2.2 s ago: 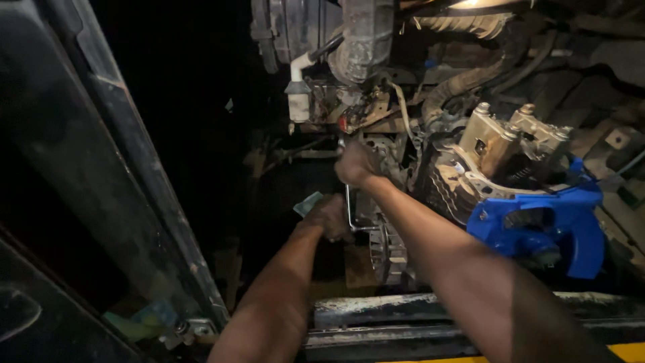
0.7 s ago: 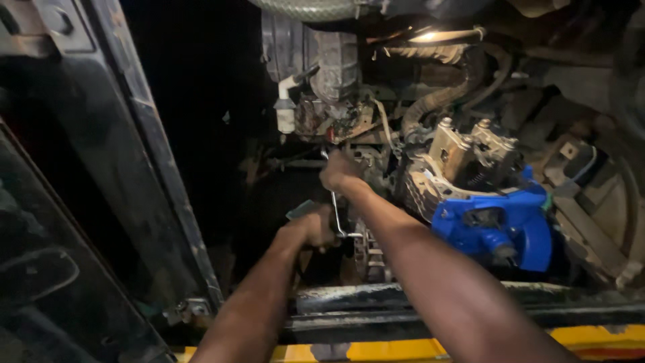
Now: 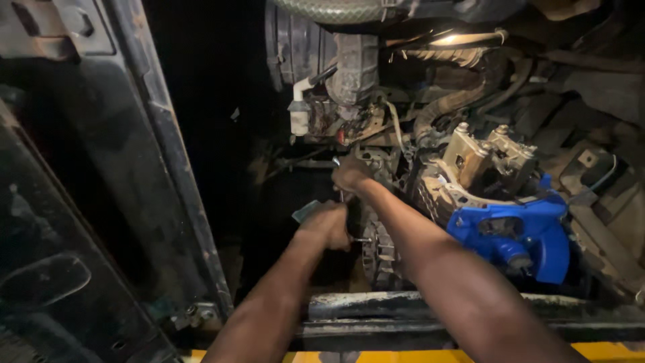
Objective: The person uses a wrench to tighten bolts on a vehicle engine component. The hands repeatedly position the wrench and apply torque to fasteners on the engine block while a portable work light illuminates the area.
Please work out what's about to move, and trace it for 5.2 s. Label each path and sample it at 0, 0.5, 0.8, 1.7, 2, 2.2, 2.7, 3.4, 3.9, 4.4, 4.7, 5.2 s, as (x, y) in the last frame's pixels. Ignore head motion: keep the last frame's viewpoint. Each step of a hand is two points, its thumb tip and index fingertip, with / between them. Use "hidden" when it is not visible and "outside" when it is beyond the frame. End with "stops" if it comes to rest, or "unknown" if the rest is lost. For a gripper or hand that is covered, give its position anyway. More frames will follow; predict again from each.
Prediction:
silver offset ring wrench: (342, 197) (339, 196) (337, 198) (347, 211) (355, 203) (357, 201) (353, 200) (344, 197) (339, 197) (334, 195) stops
left hand: (346, 243)/(339, 225) (376, 269)/(390, 238) (378, 269)/(390, 239) (370, 243)/(376, 215) (372, 273)/(384, 242) (336, 245)/(333, 237) (329, 244)/(329, 237) (331, 243)/(331, 230) (332, 241)/(332, 231) (331, 245)/(333, 231) (333, 243)/(333, 235) (369, 271)/(379, 240)
right hand: (335, 173)/(338, 177) (334, 172)/(332, 175) (331, 169)/(327, 172) (346, 189)/(349, 208) (357, 176)/(361, 201) (362, 169)/(366, 196) (339, 139)/(342, 148) (336, 146)/(331, 158) (331, 145)/(330, 162) stops

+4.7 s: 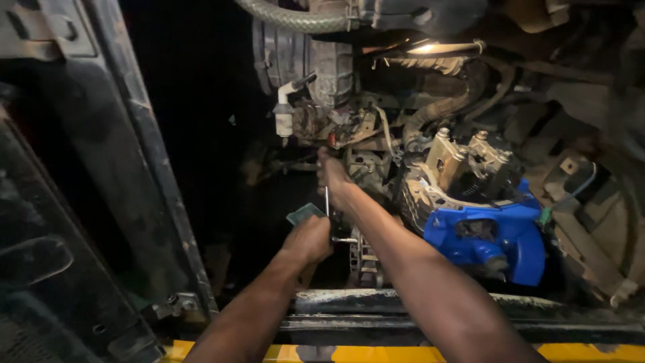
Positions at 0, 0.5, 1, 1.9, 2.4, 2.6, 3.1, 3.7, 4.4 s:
silver offset ring wrench: (326, 198) (325, 196) (325, 200) (340, 204) (351, 206) (354, 200) (343, 200) (335, 203) (330, 196)
left hand: (323, 244)/(324, 237) (358, 273)/(369, 243) (370, 276)/(376, 252) (368, 267)/(369, 250) (325, 252)/(319, 239) (324, 249)/(323, 238) (323, 251)/(324, 240) (320, 247)/(322, 239) (365, 273)/(378, 246)
right hand: (322, 146)/(318, 164) (319, 146)/(318, 165) (319, 144)/(317, 165) (317, 201)/(313, 196) (352, 168)/(349, 192) (363, 163)/(358, 187) (341, 139)/(334, 166) (331, 148)/(326, 162) (324, 145)/(327, 167)

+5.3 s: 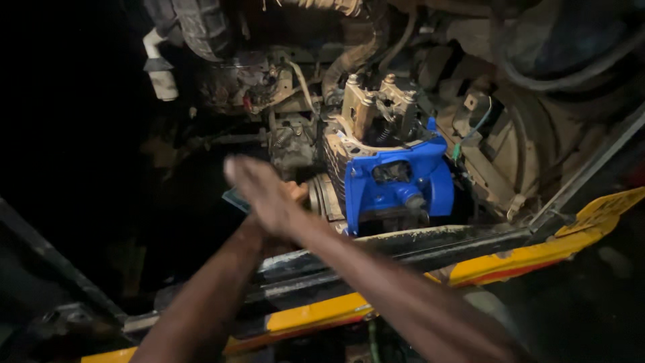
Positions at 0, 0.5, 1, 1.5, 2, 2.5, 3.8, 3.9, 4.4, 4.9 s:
silver offset ring wrench: hidden hidden (279, 168) (265, 173) (263, 171) (260, 168) hidden hidden (277, 166) (263, 176)
left hand: (304, 219)/(305, 196) (314, 217)/(316, 201) (257, 223)/(257, 216) (258, 223)/(257, 217) (260, 218)/(258, 216) (306, 233)/(314, 198) (298, 211)/(298, 195) (299, 210)/(299, 194) (256, 228)/(250, 215) (259, 231)/(259, 220)
right hand: (231, 165)/(239, 187) (236, 158)/(239, 173) (274, 127)/(277, 154) (243, 119)/(251, 127) (246, 113)/(245, 133) (244, 112)/(249, 136) (242, 151)/(252, 178) (242, 145)/(250, 172) (274, 122)/(283, 148) (243, 119)/(242, 142)

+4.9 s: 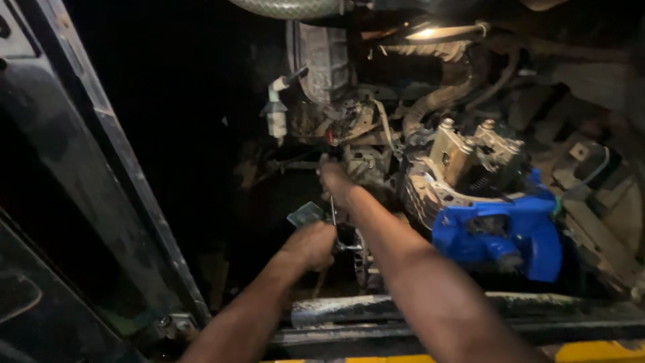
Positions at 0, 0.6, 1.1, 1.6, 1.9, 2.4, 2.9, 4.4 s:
silver offset ring wrench: (333, 205) (334, 203) (332, 199) (330, 203) (328, 208) (331, 202) (352, 206) (352, 200)
left hand: (323, 259)/(324, 248) (331, 251)/(334, 238) (349, 257)/(347, 241) (380, 243)/(376, 228) (376, 230)/(370, 214) (352, 235)/(338, 220) (325, 268)/(325, 254) (330, 246)/(335, 231)
right hand: (320, 149)/(316, 170) (328, 149)/(326, 169) (324, 149)/(323, 167) (322, 140)/(316, 167) (321, 147)/(320, 172) (325, 167)/(326, 190) (339, 167)/(340, 185) (343, 169)/(348, 167)

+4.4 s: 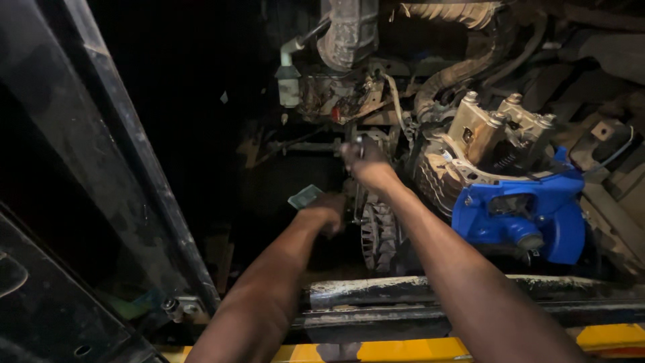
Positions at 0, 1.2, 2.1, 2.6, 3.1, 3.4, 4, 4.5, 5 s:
silver offset ring wrench: (358, 182) (349, 182) (349, 181) (347, 182) (351, 181) (352, 180) (353, 181) (352, 185) (335, 182)
left hand: (334, 229)/(338, 214) (327, 225)/(328, 216) (330, 227)/(332, 213) (327, 230)/(325, 217) (321, 216)/(319, 227) (326, 213)/(320, 220) (325, 212)/(326, 228) (321, 230)/(316, 222) (330, 228)/(329, 228)
right hand: (349, 150)/(354, 148) (351, 185)/(349, 163) (350, 183)/(348, 163) (348, 184)/(347, 163) (352, 180)/(349, 163) (353, 180)/(350, 163) (354, 179)/(352, 163) (354, 177)/(355, 162) (332, 167)/(337, 155)

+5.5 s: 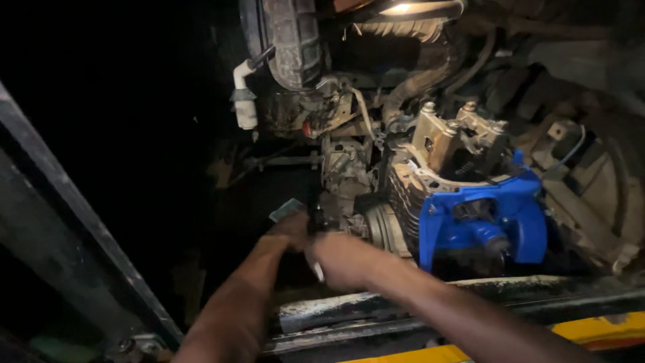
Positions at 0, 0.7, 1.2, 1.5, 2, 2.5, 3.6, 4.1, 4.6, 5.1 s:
silver offset ring wrench: (315, 262) (317, 195) (323, 240) (333, 202) (314, 193) (347, 242) (315, 194) (313, 195) (336, 197) (314, 202)
left hand: (311, 243)/(309, 234) (313, 238)/(307, 232) (318, 242)/(306, 235) (314, 238)/(307, 223) (315, 240)/(309, 232) (320, 233)/(318, 223) (328, 238)/(325, 245) (322, 244)/(318, 252) (319, 248)/(312, 255) (317, 263)/(314, 253)
right hand: (325, 251)/(320, 245) (315, 180)/(318, 169) (332, 252)/(324, 242) (334, 212)/(333, 205) (306, 183)/(311, 174) (347, 252)/(346, 248) (306, 177)/(313, 177) (309, 190)/(309, 179) (330, 187)/(336, 182) (312, 193)/(309, 180)

